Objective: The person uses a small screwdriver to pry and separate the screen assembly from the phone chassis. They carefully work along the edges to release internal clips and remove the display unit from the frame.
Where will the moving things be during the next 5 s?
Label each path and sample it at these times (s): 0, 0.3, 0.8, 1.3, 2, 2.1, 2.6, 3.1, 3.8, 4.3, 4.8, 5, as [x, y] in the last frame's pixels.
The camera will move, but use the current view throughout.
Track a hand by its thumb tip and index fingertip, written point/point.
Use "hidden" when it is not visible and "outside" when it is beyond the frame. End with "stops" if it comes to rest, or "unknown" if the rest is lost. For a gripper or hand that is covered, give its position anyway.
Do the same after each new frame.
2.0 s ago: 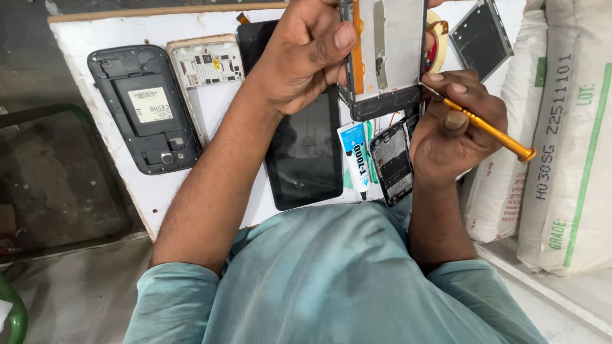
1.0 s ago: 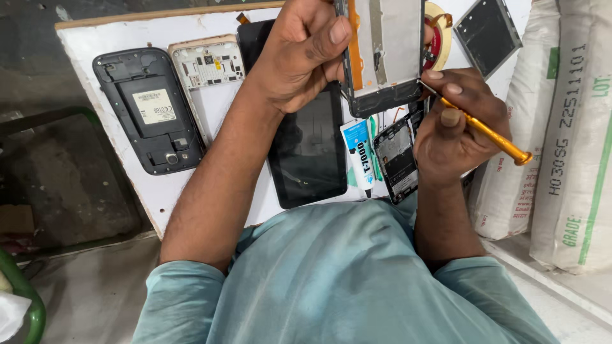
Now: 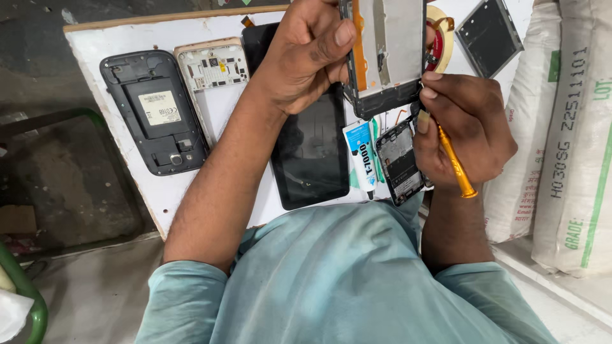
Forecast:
phone screen and chassis with orange ribbon cable: [384, 36] [386, 34] [388, 32] [388, 31] [391, 22] [392, 21] [398, 24] [406, 22] [405, 19] [406, 18] stops
small orange screwdriver: [447, 145] [444, 143] [453, 146] [454, 145] [483, 126] [496, 119] [551, 86] [523, 87] [522, 83] [524, 77] [528, 77] [530, 78]
left hand: [343, 31]/outside [347, 31]/[370, 1] [352, 30]/[377, 0] [351, 24]/outside [360, 24]/outside [363, 23]/outside [369, 35]/outside [379, 45]/outside [379, 44]/outside [380, 43]/outside [383, 35]/outside [380, 37]/outside
right hand: [422, 105]/[429, 90] [417, 98]/[428, 80] [431, 99]/[428, 79] [432, 96]/[430, 78] [465, 104]/[478, 86] [468, 94]/[484, 81] [510, 73]/outside [491, 74]/[531, 63] [491, 73]/[523, 65] [484, 65]/[605, 26] [497, 68]/outside [494, 65]/outside

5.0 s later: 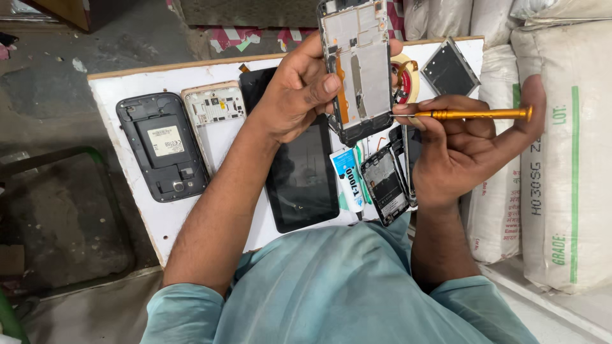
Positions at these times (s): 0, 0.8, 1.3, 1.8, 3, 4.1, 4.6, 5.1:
phone screen and chassis with orange ribbon cable: [357, 69] [355, 68] [357, 65] [357, 60] [358, 57] [362, 56] stops
small orange screwdriver: [463, 115] [458, 103] [454, 94] [446, 92] [454, 93] [468, 107] [469, 104] [467, 102]
left hand: [334, 87]/[360, 38] [334, 82]/[361, 35] [335, 77]/[357, 32] [336, 75]/[361, 26] [338, 72]/[364, 21] [341, 70]/[369, 21] [341, 67]/[372, 15] [340, 74]/[366, 24]
right hand: [433, 105]/[534, 84] [436, 105]/[526, 75] [435, 97]/[502, 63] [430, 96]/[492, 59] [433, 92]/[504, 61] [436, 105]/[532, 93] [411, 104]/[434, 96] [406, 103]/[431, 99]

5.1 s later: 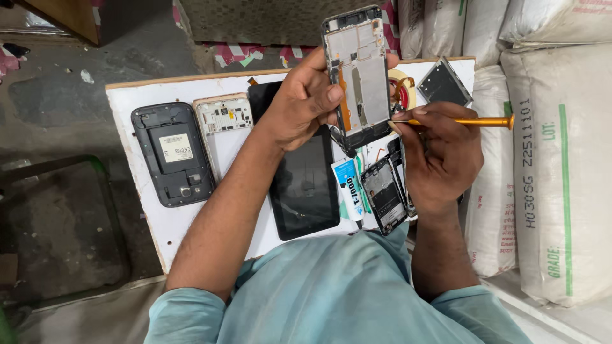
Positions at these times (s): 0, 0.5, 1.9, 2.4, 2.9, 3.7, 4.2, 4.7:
phone screen and chassis with orange ribbon cable: [358, 78] [358, 77] [357, 75] [360, 88] [360, 97] [360, 97] [362, 95] [364, 95]
small orange screwdriver: [452, 121] [453, 122] [457, 134] [471, 127] [473, 124] [472, 120] [472, 115] [471, 113]
left hand: [337, 95]/[361, 51] [338, 94]/[363, 49] [346, 109]/[367, 51] [358, 139]/[377, 55] [360, 149]/[372, 65] [359, 151]/[372, 68] [363, 151]/[376, 67] [364, 151]/[381, 67]
right hand: [398, 121]/[420, 118] [391, 120]/[417, 127] [436, 127]/[514, 130] [449, 117]/[531, 128] [454, 115]/[535, 123] [453, 111]/[532, 118] [452, 105]/[533, 110] [448, 102]/[526, 103]

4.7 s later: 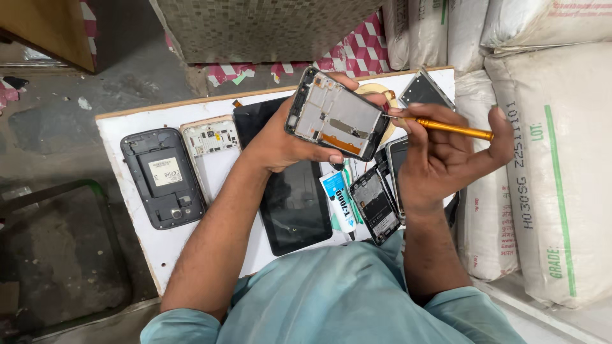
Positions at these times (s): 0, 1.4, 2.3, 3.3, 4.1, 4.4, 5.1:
phone screen and chassis with orange ribbon cable: [338, 114] [336, 119] [336, 121] [335, 122] [340, 123] [341, 126] [337, 123]
small orange screwdriver: [440, 126] [435, 139] [439, 135] [436, 131] [439, 133] [433, 138] [439, 135]
left hand: [341, 168]/[352, 86] [338, 157]/[348, 89] [339, 163]/[351, 91] [337, 166]/[353, 90] [341, 169]/[357, 96] [343, 172]/[364, 96] [339, 168]/[356, 91]
right hand: [419, 117]/[489, 115] [405, 131]/[459, 114] [412, 142]/[465, 116] [402, 139]/[475, 104] [405, 137]/[473, 109] [396, 131]/[463, 108] [415, 136]/[468, 115]

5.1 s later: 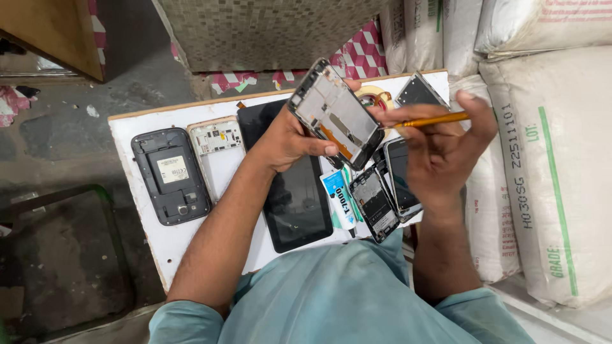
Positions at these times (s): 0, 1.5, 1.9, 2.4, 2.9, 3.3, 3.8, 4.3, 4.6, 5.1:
phone screen and chassis with orange ribbon cable: [336, 115] [330, 111] [319, 99] [308, 95] [313, 97] [307, 94] stops
small orange screwdriver: [428, 120] [395, 148] [352, 143] [338, 137] [347, 144] [332, 137] [330, 137] [345, 140] [348, 140] [358, 143]
left hand: [339, 156]/[353, 85] [329, 134]/[353, 85] [309, 100]/[346, 78] [298, 95]/[343, 79] [306, 99]/[341, 82] [294, 97]/[338, 80] [299, 98]/[336, 78] [301, 95]/[342, 78] stops
right hand: [407, 124]/[453, 100] [400, 151]/[402, 142] [380, 157]/[359, 138] [357, 148]/[346, 134] [334, 146]/[338, 138] [347, 148]/[337, 139] [331, 145]/[337, 138] [338, 145]/[345, 137] [336, 141]/[339, 136] [343, 142]/[346, 146]

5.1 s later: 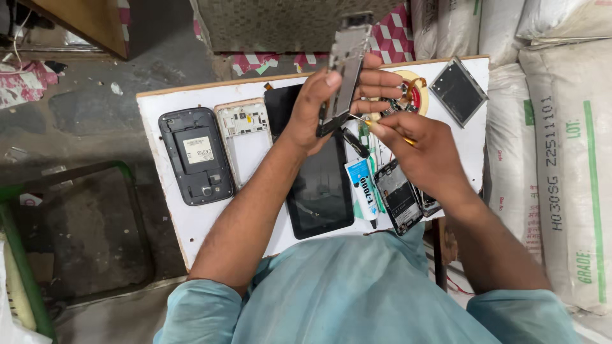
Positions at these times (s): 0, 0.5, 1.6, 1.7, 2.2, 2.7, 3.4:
phone screen and chassis with orange ribbon cable: [345, 74] [330, 59] [332, 59] [332, 56] [329, 51] [323, 56] [314, 64]
small orange screwdriver: [391, 133] [521, 319] hidden hidden hidden [355, 258] [477, 183]
left hand: [335, 75]/[379, 58] [308, 57]/[366, 55] [308, 57]/[368, 38] [307, 57]/[367, 36] [286, 44]/[362, 41] [277, 48]/[354, 45] [272, 54]/[343, 52]
right hand: [376, 132]/[377, 135] outside/[466, 339] outside outside outside [376, 294]/[338, 255] [487, 191]/[458, 173]

